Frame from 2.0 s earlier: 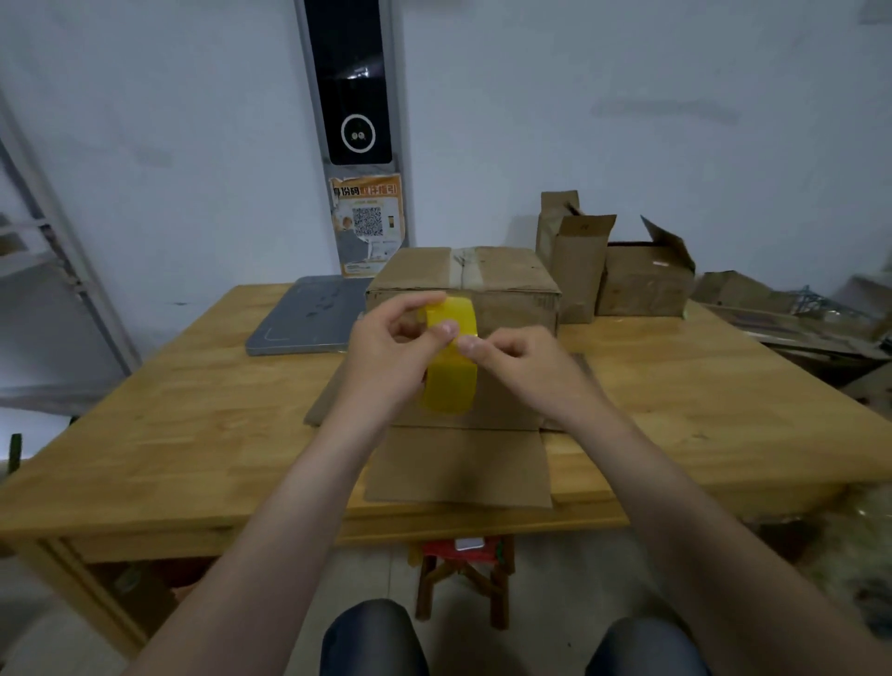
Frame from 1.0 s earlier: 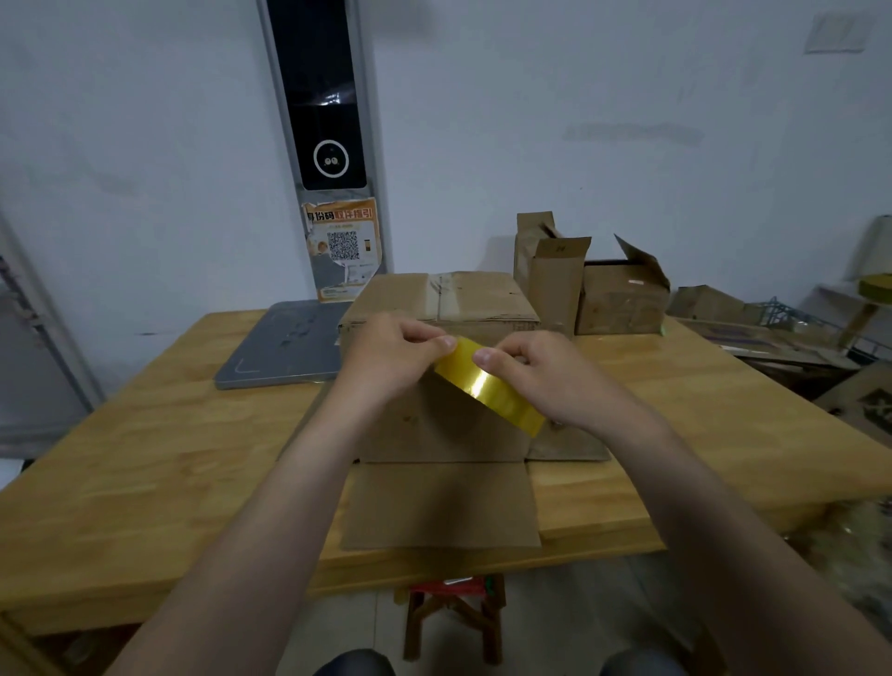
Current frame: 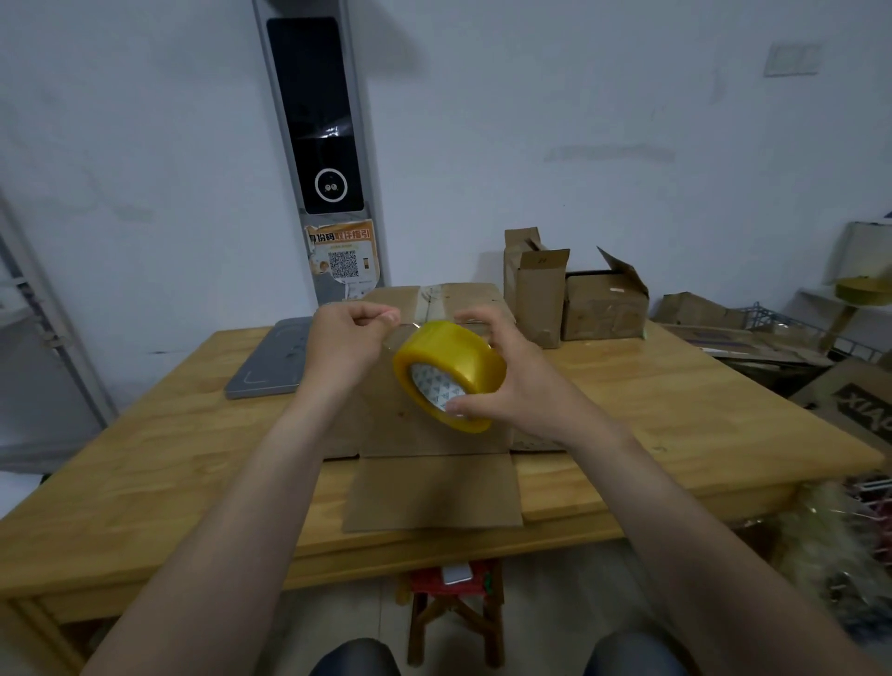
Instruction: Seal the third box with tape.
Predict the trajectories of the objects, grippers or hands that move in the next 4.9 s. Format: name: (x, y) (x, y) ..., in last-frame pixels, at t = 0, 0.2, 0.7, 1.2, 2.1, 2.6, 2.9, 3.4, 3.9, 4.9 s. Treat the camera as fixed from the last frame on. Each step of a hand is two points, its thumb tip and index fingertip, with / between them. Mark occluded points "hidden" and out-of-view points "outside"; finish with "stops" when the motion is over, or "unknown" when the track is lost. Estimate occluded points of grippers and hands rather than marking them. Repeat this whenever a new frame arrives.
yellow packing tape roll: (449, 376) (467, 362) (568, 335) (578, 327) (550, 340) (551, 344) (515, 355) (507, 361) stops
large cardboard box with shipping label: (429, 379) (429, 379) (429, 379) (429, 379) (429, 379) (435, 373) (403, 376) (386, 380) stops
left hand: (396, 308)/(400, 311) (365, 284)/(367, 284) (301, 289)/(297, 288) (300, 314)/(298, 315) (323, 334)/(325, 331) (340, 346)/(317, 356) (334, 327)/(322, 305) (468, 348)/(469, 333) (392, 342)/(390, 326) (331, 326)/(289, 333)
right hand: (444, 406)/(452, 318) (465, 375)/(447, 317) (564, 340)/(527, 309) (574, 335)/(537, 314) (552, 348)/(516, 322) (548, 350)/(516, 320) (515, 365)/(480, 335) (505, 368)/(473, 342) stops

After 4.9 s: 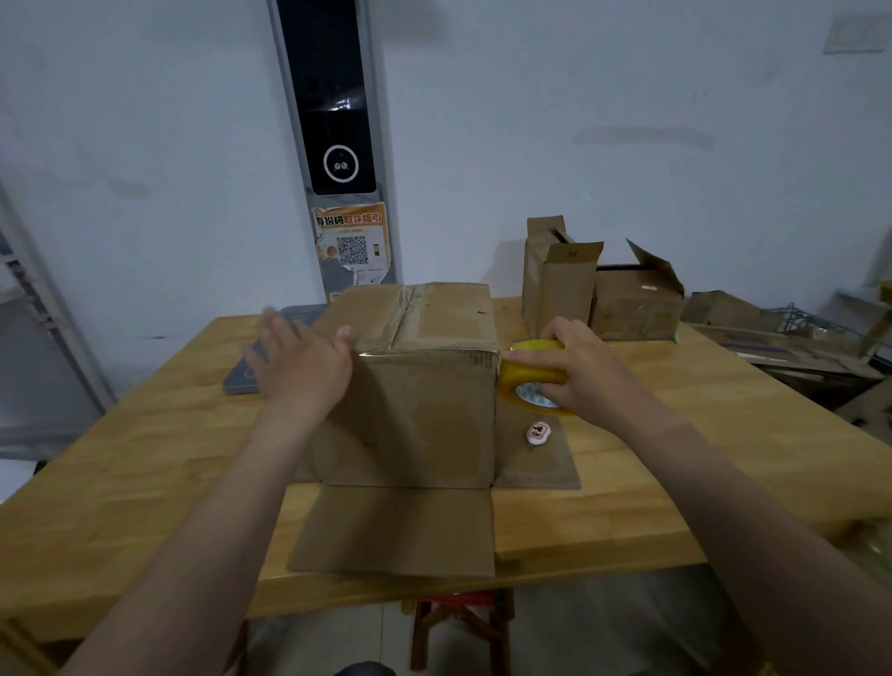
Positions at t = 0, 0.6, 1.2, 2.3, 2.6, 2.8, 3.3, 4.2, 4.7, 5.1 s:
yellow packing tape roll: (537, 378) (534, 378) (533, 378) (532, 379) (531, 380) (532, 380) (500, 386) (509, 376) (503, 394) (506, 409)
large cardboard box with shipping label: (406, 393) (400, 389) (398, 391) (400, 393) (399, 394) (400, 394) (366, 399) (362, 394) stops
left hand: (340, 327)/(291, 331) (504, 355)/(438, 323) (418, 344)/(421, 322) (280, 363)/(319, 335) (283, 363)/(317, 333) (289, 362)/(318, 331) (431, 359)/(437, 328) (461, 352)/(456, 345) stops
right hand: (534, 383)/(501, 348) (535, 384)/(503, 345) (532, 386)/(502, 348) (531, 389)/(501, 347) (530, 388)/(502, 346) (530, 389)/(501, 347) (499, 398)/(469, 357) (503, 397)/(502, 350) (489, 408)/(489, 355) (514, 407)/(506, 372)

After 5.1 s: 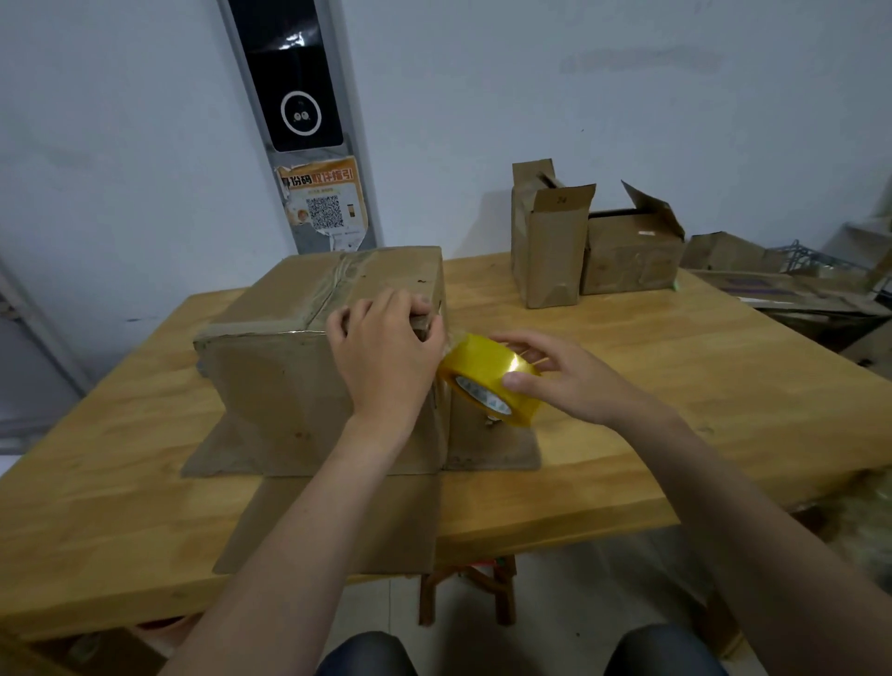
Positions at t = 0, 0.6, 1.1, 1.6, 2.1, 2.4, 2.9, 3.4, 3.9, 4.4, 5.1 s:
yellow packing tape roll: (491, 379) (479, 406) stops
large cardboard box with shipping label: (329, 371) (333, 369) (335, 369) (333, 371) (332, 373) (333, 373) (336, 370) (375, 377) (516, 371) (507, 365) (525, 348)
small white oval box cutter: (492, 420) (517, 410) (530, 405) (552, 420) (541, 321) (439, 223) (398, 241) (479, 258) (622, 313) (488, 263) (395, 317)
left hand: (432, 314)/(426, 315) (438, 320)/(426, 315) (440, 320)/(425, 313) (438, 320)/(423, 313) (447, 330)/(433, 323) (449, 331)/(433, 323) (446, 331)/(426, 320) (488, 392)/(472, 381) (436, 377)/(448, 360) (425, 334)/(432, 299) (436, 323)/(399, 284)
right hand: (497, 377)/(488, 338) (534, 397)/(499, 409) (544, 403)/(537, 413) (536, 435)/(533, 413) (532, 317)/(532, 331) (438, 223)/(439, 237) (400, 237)/(410, 253) (483, 245)/(486, 264) (605, 284)/(623, 284) (496, 249)/(506, 273) (428, 313)/(443, 327)

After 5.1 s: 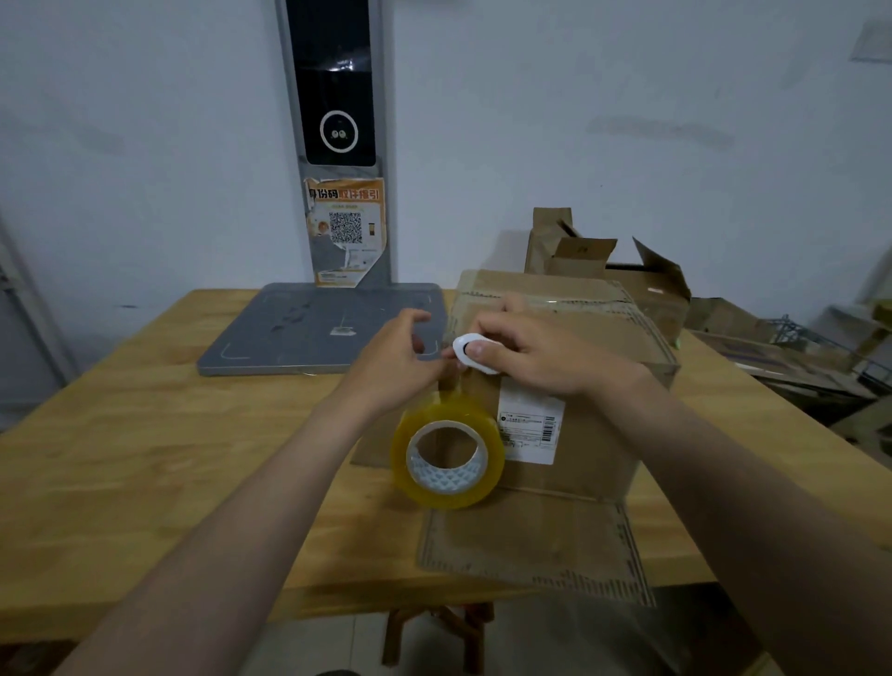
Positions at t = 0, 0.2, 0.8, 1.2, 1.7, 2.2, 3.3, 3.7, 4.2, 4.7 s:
yellow packing tape roll: (447, 453) (452, 447) (478, 472) (510, 455) (484, 467) (498, 469) (475, 489) (398, 429) (415, 376) (425, 368)
small white oval box cutter: (477, 353) (478, 362) (486, 372) (472, 376) (461, 376) (458, 381) (506, 371) (542, 308) hidden hidden
left hand: (466, 354)/(430, 311) (457, 364)/(424, 355) (473, 408)/(476, 407) (488, 391)/(493, 400) (481, 414)/(488, 410) (491, 413)/(494, 401) (477, 428)/(471, 419) (413, 359)/(381, 354) (434, 342)/(391, 322) (445, 345)/(410, 318)
right hand: (469, 345)/(478, 360) (466, 352)/(475, 363) (471, 352)/(488, 361) (468, 353)/(487, 364) (463, 355)/(486, 363) (473, 367)/(468, 368) (519, 369)/(541, 358) (525, 307)/(520, 305) (484, 316)/(471, 300) (452, 362)/(448, 322)

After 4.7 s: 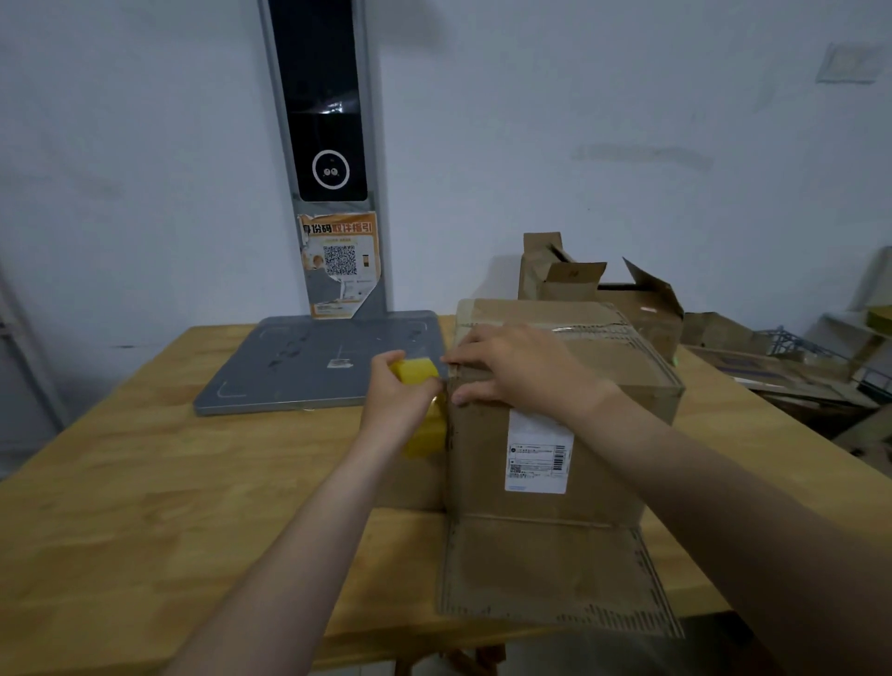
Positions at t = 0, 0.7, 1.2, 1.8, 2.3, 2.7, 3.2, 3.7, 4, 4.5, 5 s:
yellow packing tape roll: (420, 406) (426, 404) (424, 412) (399, 396) (444, 363) (447, 366) (388, 394) (408, 411) (479, 378) (513, 375) (571, 380)
large cardboard box with shipping label: (556, 417) (556, 417) (556, 417) (560, 422) (559, 421) (557, 424) (530, 432) (535, 435) (549, 432) (545, 434) (586, 434)
small white oval box cutter: hidden hidden hidden hidden (612, 380) (612, 380) (612, 380) (590, 372) (689, 292) (641, 292) (737, 328)
left hand: (440, 378)/(404, 352) (467, 399)/(420, 346) (454, 392)/(424, 354) (425, 362)/(385, 330) (472, 341)/(428, 292) (475, 341)/(432, 294) (419, 362)/(370, 314) (436, 374)/(390, 326) (510, 342)/(461, 293) (565, 355)/(527, 302) (632, 343)/(576, 294)
right hand: (447, 397)/(442, 356) (444, 399)/(439, 353) (448, 375)/(432, 374) (473, 373)/(454, 319) (657, 393)/(653, 356) (664, 390)/(662, 381) (604, 372)/(602, 369) (543, 364)/(539, 367) (614, 296)/(614, 291) (594, 289)/(596, 295) (673, 319)/(676, 319)

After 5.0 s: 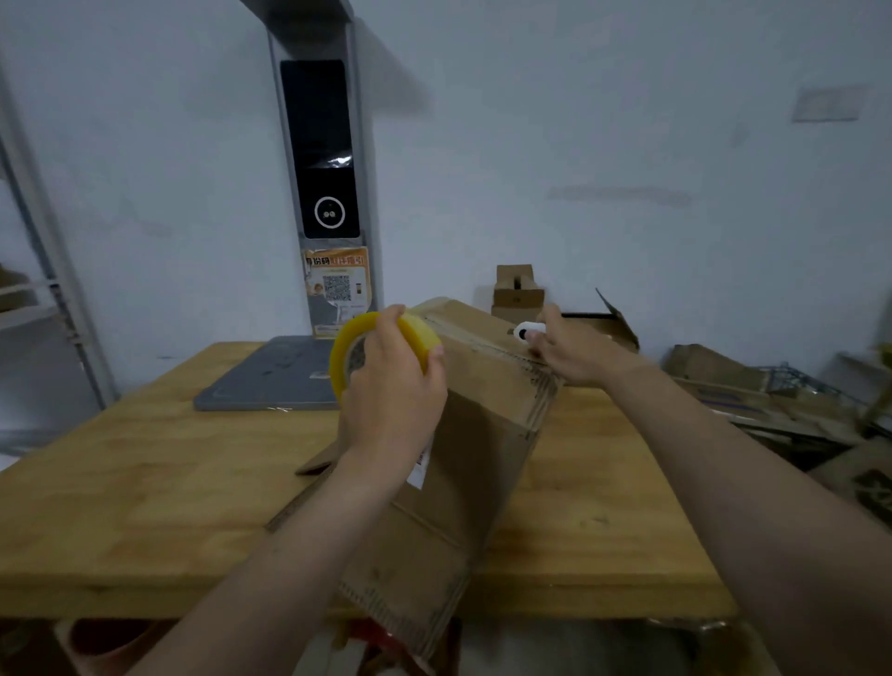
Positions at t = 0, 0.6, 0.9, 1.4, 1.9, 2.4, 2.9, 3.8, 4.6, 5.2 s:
yellow packing tape roll: (385, 365) (360, 375) (359, 377) (354, 384) (316, 352) (224, 384) (275, 382) (366, 370) (307, 395) (346, 438)
large cardboard box with shipping label: (449, 425) (441, 435) (449, 439) (464, 454) (418, 452) (326, 441) (355, 442) (406, 414) (391, 421) (391, 421)
small white oval box cutter: (530, 332) (503, 327) (499, 321) (534, 351) (468, 383) (351, 380) (521, 462) (544, 475) (544, 475) hidden
left hand: (433, 339)/(394, 301) (458, 374)/(388, 320) (448, 377)/(388, 322) (418, 384)/(381, 335) (348, 354)/(326, 301) (266, 375)/(238, 321) (348, 395)/(322, 336) (434, 373)/(403, 320) (306, 366)/(315, 333) (322, 391)/(324, 388)
right hand: (530, 330)/(541, 332) (506, 329)/(517, 330) (502, 321)/(513, 324) (539, 344)/(547, 356) (484, 374)/(507, 371) (370, 370)/(379, 387) (523, 459)/(519, 453) (511, 399)/(491, 379) (310, 373)/(348, 336) (311, 410)/(337, 353)

